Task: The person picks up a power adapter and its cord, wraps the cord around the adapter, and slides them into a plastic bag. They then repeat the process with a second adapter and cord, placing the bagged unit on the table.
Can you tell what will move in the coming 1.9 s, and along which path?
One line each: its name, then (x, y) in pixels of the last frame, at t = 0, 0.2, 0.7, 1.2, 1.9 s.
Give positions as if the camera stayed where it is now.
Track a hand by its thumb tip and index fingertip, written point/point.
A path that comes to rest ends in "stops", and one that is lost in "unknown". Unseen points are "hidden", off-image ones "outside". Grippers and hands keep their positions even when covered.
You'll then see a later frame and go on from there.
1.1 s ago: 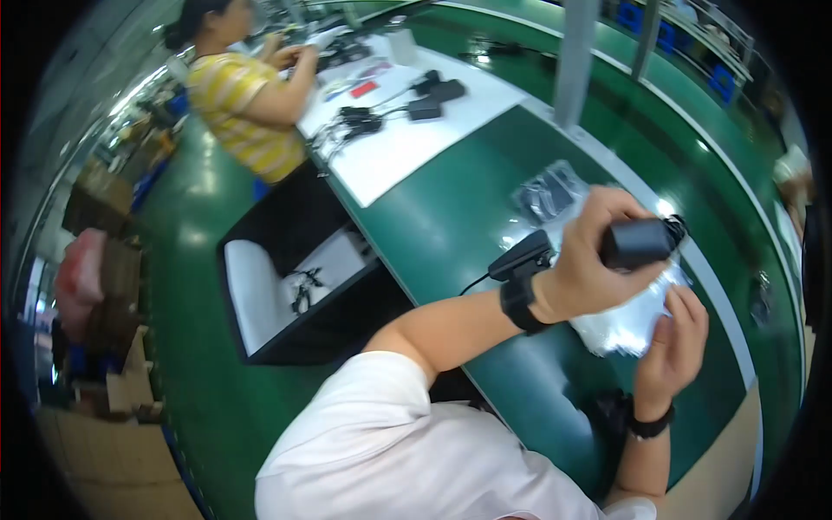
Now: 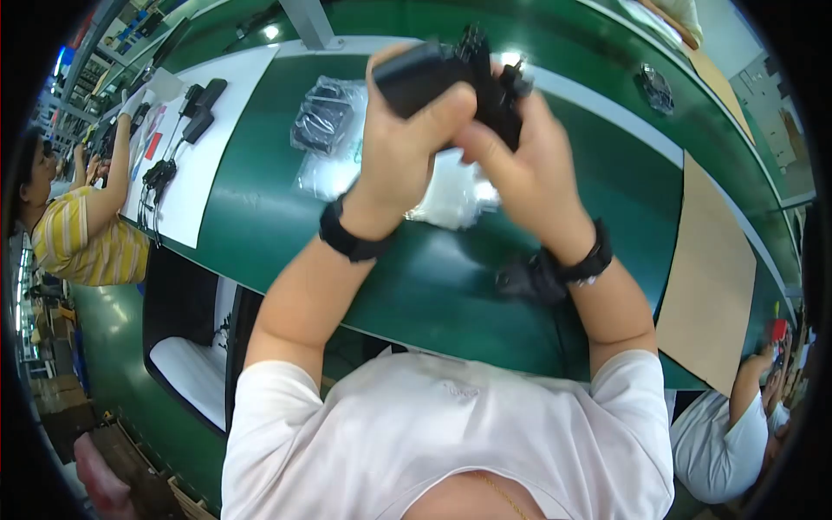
black power adapter with cord: (449, 86) (544, 62) (710, 85) (708, 83) (621, 42)
clear plastic bag: hidden hidden (398, 153) (380, 165) (383, 155)
left hand: (467, 92)/(430, 53) (509, 80)/(496, 45) (432, 162)/(418, 165) (402, 137)/(388, 140) (410, 115)/(383, 129)
right hand: (457, 131)/(478, 72) (561, 72)/(549, 59) (734, 72)/(705, 58) (728, 69)/(706, 57) (646, 55)/(620, 50)

